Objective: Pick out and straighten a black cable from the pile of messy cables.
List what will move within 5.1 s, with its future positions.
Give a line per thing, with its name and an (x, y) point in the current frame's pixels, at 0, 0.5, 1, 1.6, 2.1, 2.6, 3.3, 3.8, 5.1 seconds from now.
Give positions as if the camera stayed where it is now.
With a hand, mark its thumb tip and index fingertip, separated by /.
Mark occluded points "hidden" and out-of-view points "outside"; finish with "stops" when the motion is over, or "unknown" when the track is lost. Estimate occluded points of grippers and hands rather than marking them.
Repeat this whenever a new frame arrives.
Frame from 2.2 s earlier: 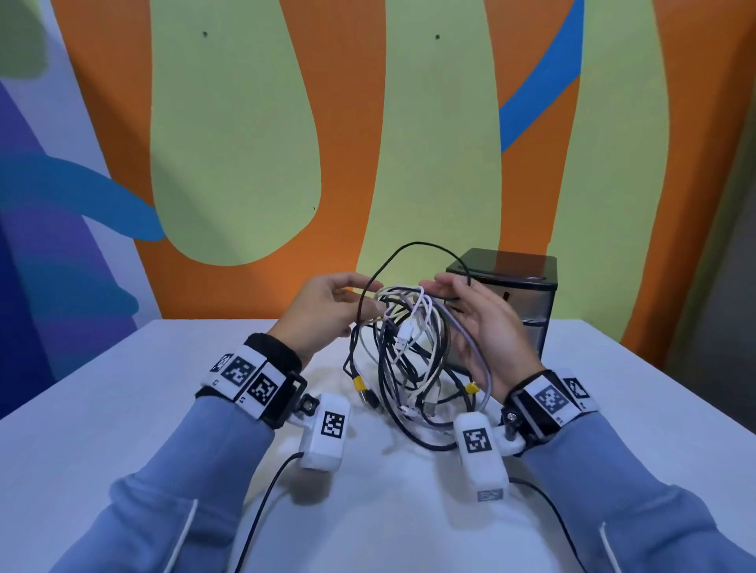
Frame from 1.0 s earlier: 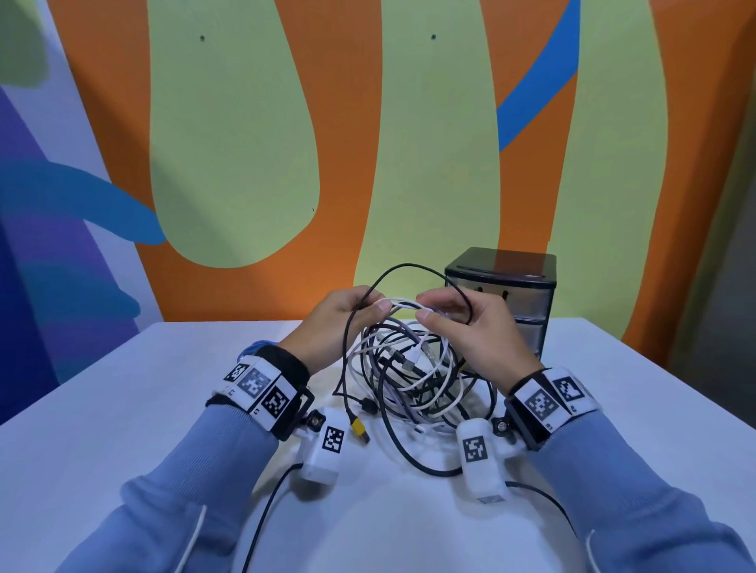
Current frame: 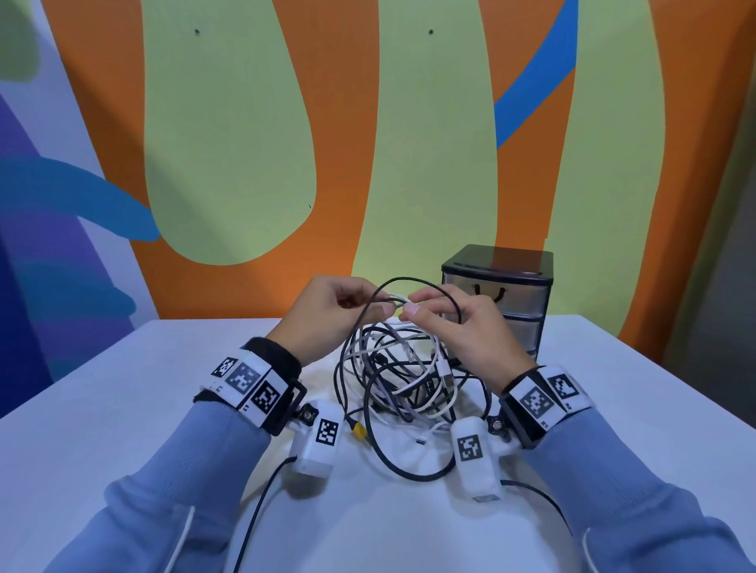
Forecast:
thin black cable: (402, 279) (351, 285) (414, 308) (406, 296) (367, 245) (392, 256) (337, 257) (415, 298) (374, 292)
left hand: (394, 306)/(391, 308) (313, 257)/(320, 259) (383, 308)/(392, 319) (399, 300)/(379, 311) (337, 248)/(344, 250) (361, 250)/(367, 264) (259, 247)/(273, 252) (405, 285)/(401, 287) (393, 296)/(393, 309)
right hand: (410, 308)/(407, 319) (423, 313)/(421, 315) (411, 312)/(404, 294) (407, 306)/(401, 287) (440, 296)/(424, 287) (408, 290)/(407, 297) (401, 323)/(414, 313) (407, 309)/(409, 311) (381, 311)/(386, 257)

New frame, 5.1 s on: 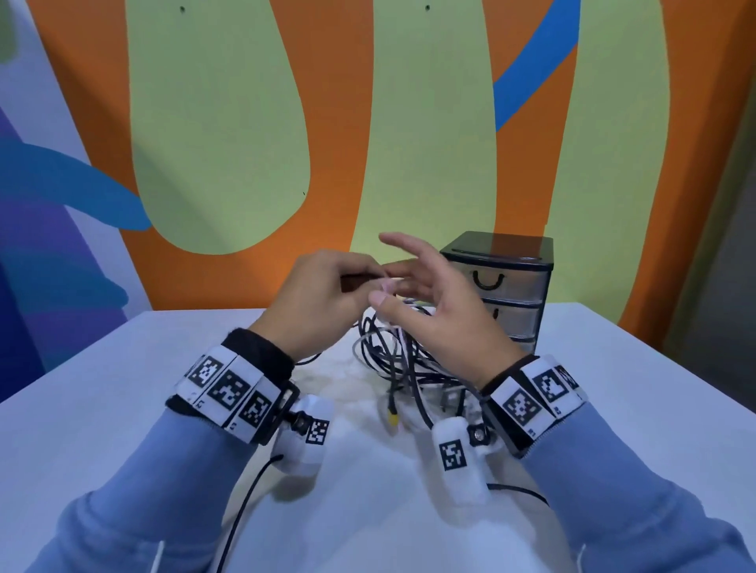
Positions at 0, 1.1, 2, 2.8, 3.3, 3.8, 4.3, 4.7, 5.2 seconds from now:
tangled bundle of cables: (399, 354) (415, 341) (416, 339) (433, 328) (433, 322) (441, 321) (455, 314) (455, 318) (450, 324)
thin black cable: (369, 278) (378, 249) (374, 297) (357, 310) (355, 354) (351, 378) (358, 335) (347, 377) (366, 399)
left hand: (388, 282)/(389, 295) (341, 243)/(340, 268) (348, 294)/(354, 305) (308, 327)/(322, 333) (368, 332)/(372, 306) (345, 363)/(352, 338) (331, 297)/(347, 251) (325, 323)/(347, 295) (427, 321)/(426, 326)
right hand: (375, 297)/(381, 242) (431, 292)/(417, 275) (424, 275)/(421, 273) (465, 245)/(465, 276) (488, 234)/(452, 250) (523, 228)/(490, 240) (531, 228)/(502, 251) (535, 226)/(513, 246) (504, 233)/(481, 247)

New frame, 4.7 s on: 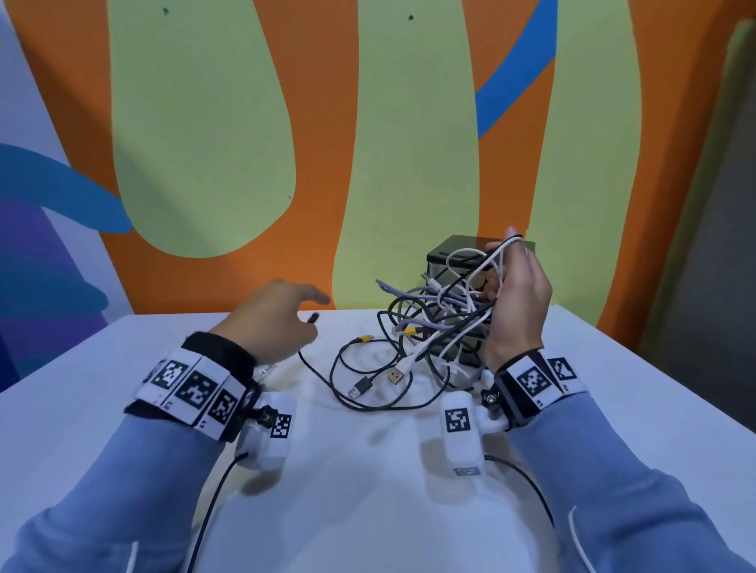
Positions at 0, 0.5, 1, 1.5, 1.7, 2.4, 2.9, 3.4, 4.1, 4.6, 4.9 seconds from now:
tangled bundle of cables: (437, 321) (432, 327) (411, 339) (399, 336) (402, 338) (371, 387) (393, 367) (393, 387) (394, 379) (396, 388) (394, 394)
thin black cable: (331, 380) (350, 401) (340, 400) (341, 264) (336, 260) (337, 281) (382, 235) (361, 250) (354, 213) (416, 515) (375, 258)
left hand: (309, 327)/(332, 298) (409, 324)/(409, 329) (392, 309)/(380, 309) (314, 217)/(294, 236) (325, 210)/(299, 240) (338, 268)/(372, 243) (348, 248)/(356, 237) (337, 211)/(333, 230) (296, 198)/(359, 215) (401, 303)/(380, 322) (360, 248)/(360, 267)
right hand: (514, 232)/(492, 251) (484, 238)/(462, 252) (407, 262)/(428, 257) (446, 289)/(436, 251) (452, 290)/(450, 237) (349, 338)/(343, 313) (428, 242)/(418, 238) (385, 302)/(370, 302) (403, 262)/(396, 242) (382, 295)/(364, 291) (360, 309)/(367, 298)

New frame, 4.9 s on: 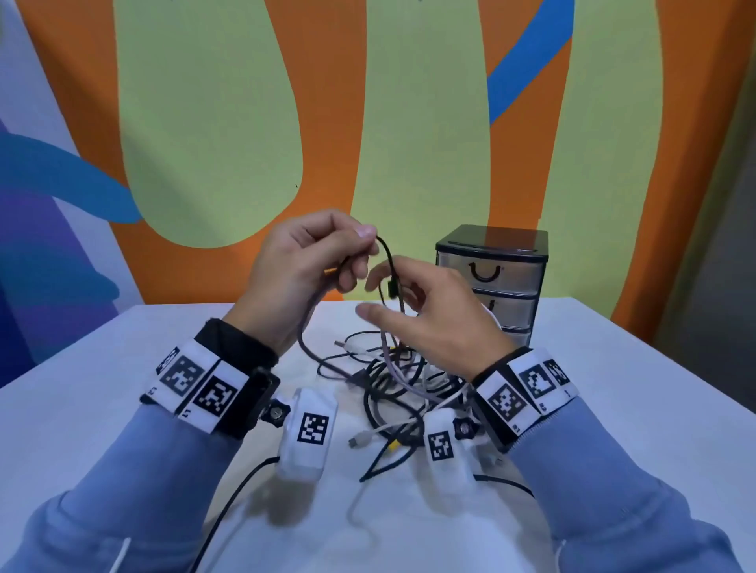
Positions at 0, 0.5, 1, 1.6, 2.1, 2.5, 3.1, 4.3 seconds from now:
tangled bundle of cables: (402, 384) (410, 377) (396, 388) (402, 373) (401, 378) (385, 348) (394, 333) (379, 383)
thin black cable: (383, 245) (340, 259) (308, 260) (366, 230) (367, 224) (310, 220) (270, 222) (271, 184)
left hand: (367, 235)/(366, 253) (266, 209)/(274, 221) (211, 197)/(221, 212) (289, 194)/(285, 188) (412, 301)/(402, 319) (280, 186)/(293, 207) (202, 189)/(210, 170) (293, 193)/(309, 190)
right hand: (367, 297)/(374, 286) (424, 268)/(409, 262) (348, 322)/(343, 309) (423, 242)/(407, 257) (398, 264)/(382, 246) (403, 306)/(378, 277) (438, 283)/(432, 283) (384, 346)/(373, 342)

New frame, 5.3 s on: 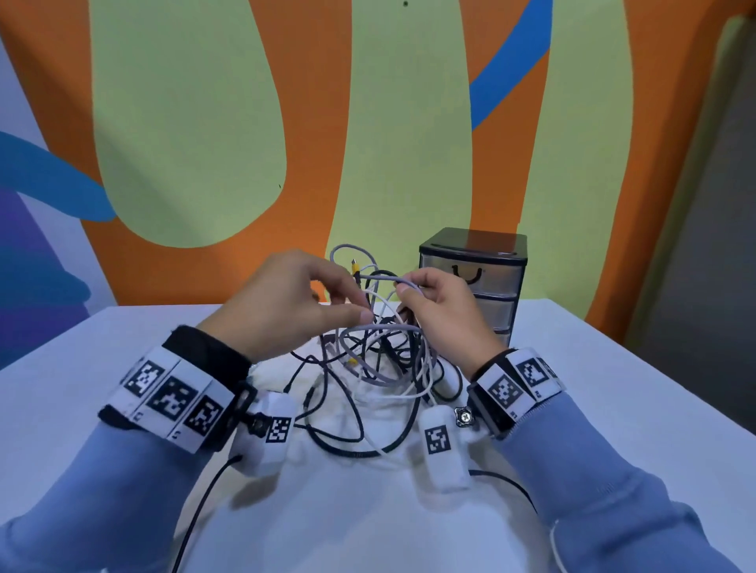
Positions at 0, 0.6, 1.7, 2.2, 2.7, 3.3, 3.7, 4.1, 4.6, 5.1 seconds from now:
tangled bundle of cables: (378, 352) (375, 351) (386, 360) (388, 369) (393, 354) (389, 366) (388, 362) (388, 349) (383, 371) (385, 358)
thin black cable: (331, 378) (366, 271) (315, 226) (376, 299) (289, 220) (264, 265) (358, 280) (338, 236) (375, 273) (374, 287)
left hand: (375, 315)/(364, 316) (359, 267)/(355, 272) (280, 254)/(284, 246) (370, 291)/(380, 287) (172, 151)/(190, 160) (356, 280)/(388, 253) (353, 275)/(361, 274) (310, 217)/(316, 219) (369, 265)/(371, 265) (368, 267)/(363, 281)
right hand: (402, 285)/(397, 286) (393, 308)/(378, 288) (367, 308)/(376, 322) (365, 298)/(363, 301) (395, 317)/(389, 300) (372, 307)/(366, 299) (376, 307)/(367, 296) (406, 329)/(383, 281) (367, 314)/(356, 305) (391, 303)/(376, 291)

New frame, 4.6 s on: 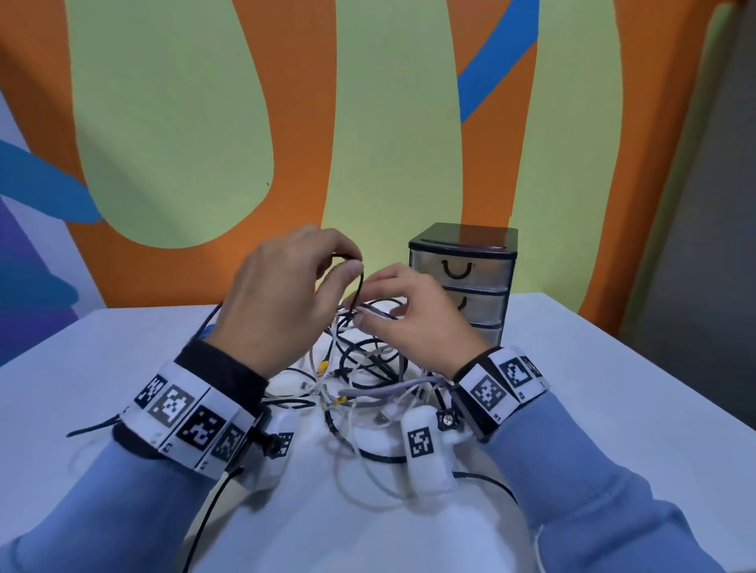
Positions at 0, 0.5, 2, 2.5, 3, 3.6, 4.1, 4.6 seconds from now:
tangled bundle of cables: (372, 369) (373, 356) (362, 335) (378, 323) (384, 318) (369, 360) (380, 355) (381, 358)
thin black cable: (360, 269) (361, 284) (349, 255) (340, 294) (238, 217) (333, 242) (231, 197) (286, 243)
left hand: (354, 261)/(357, 261) (352, 263)/(347, 278) (333, 252)/(329, 256) (337, 273)/(321, 283) (112, 143)/(133, 180) (294, 209)/(309, 243) (56, 141)/(105, 180) (390, 290)/(399, 260)
right hand: (355, 312)/(344, 302) (380, 300)/(364, 288) (380, 274)/(373, 253) (403, 271)/(397, 250) (432, 290)/(416, 278) (323, 320)/(309, 294) (378, 278)/(363, 287) (372, 299)/(376, 273)

